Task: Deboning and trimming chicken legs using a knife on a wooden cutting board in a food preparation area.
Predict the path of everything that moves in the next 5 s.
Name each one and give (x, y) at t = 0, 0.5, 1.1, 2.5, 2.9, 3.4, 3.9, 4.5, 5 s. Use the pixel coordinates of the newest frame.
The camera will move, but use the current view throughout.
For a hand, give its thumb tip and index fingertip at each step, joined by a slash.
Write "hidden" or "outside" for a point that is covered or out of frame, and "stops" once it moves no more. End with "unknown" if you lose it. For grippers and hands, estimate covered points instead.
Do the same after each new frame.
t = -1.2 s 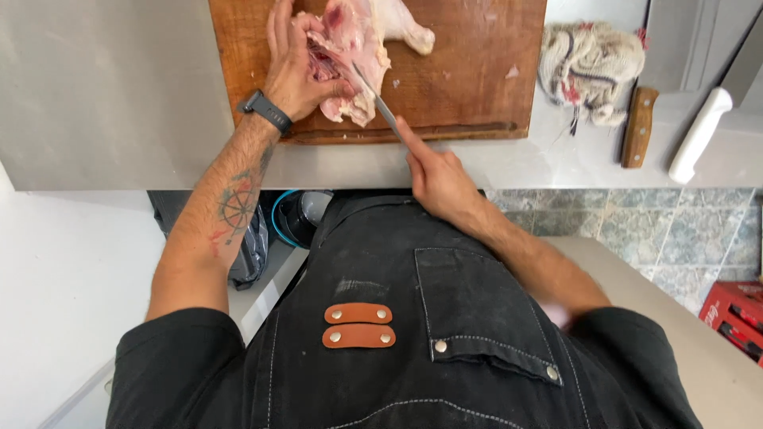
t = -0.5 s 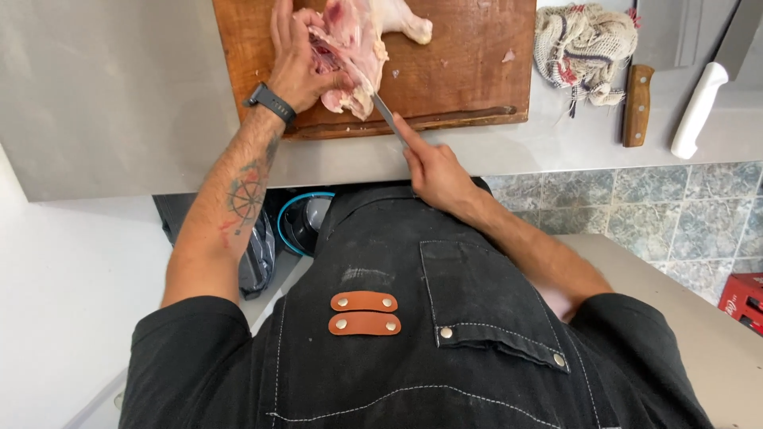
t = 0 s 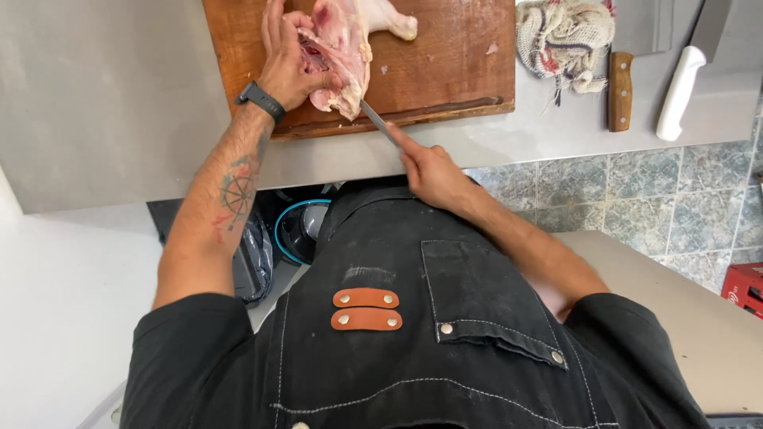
raw chicken leg quarter: (346, 45) (341, 53) (338, 56) (347, 11) (378, 65) (371, 82) (367, 80) (372, 82) (360, 65)
thin boning knife: (383, 126) (370, 96) (397, 122) (482, 72) (464, 87) (396, 44) (402, 63) (408, 91) (404, 88)
left hand: (344, 85)/(311, 30) (339, 100)/(309, 59) (328, 104)/(295, 30) (320, 35)/(331, 1) (362, 93)/(337, 43) (346, 74)/(344, 87) (360, 101)/(335, 102) (341, 89)/(339, 101) (347, 94)/(330, 96)
right hand: (404, 158)/(386, 122) (392, 131)/(378, 91) (427, 158)/(405, 122) (491, 118)/(493, 74) (477, 126)/(472, 86) (448, 71)/(398, 41) (447, 108)/(412, 64) (420, 139)/(412, 99) (434, 134)/(413, 94)

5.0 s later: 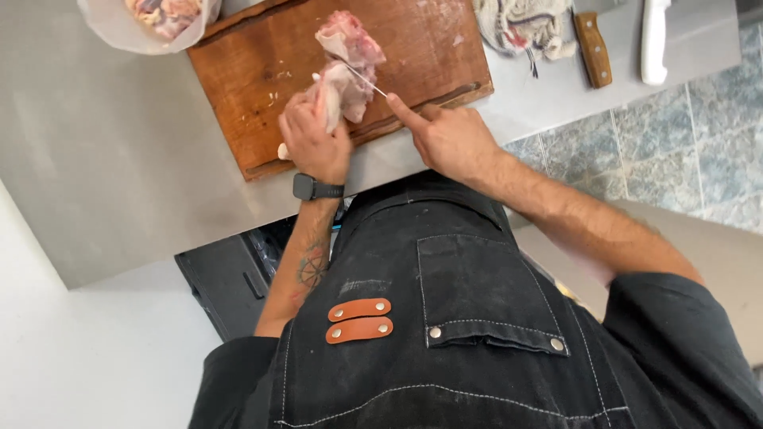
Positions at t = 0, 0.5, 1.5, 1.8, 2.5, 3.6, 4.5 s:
thin boning knife: (381, 93) (401, 105) (398, 93) (406, 95) (396, 103) (393, 95) (382, 85)
left hand: (332, 113)/(317, 117) (339, 101)/(346, 91) (334, 96)/(342, 85) (337, 95)/(340, 90) (327, 99)/(336, 91) (325, 97)/(336, 86) (329, 92)/(335, 87)
right hand: (419, 129)/(391, 97) (447, 137)/(416, 105) (437, 125)/(409, 92) (446, 130)/(415, 93) (432, 140)/(406, 101) (436, 127)/(405, 96) (423, 117)/(388, 79)

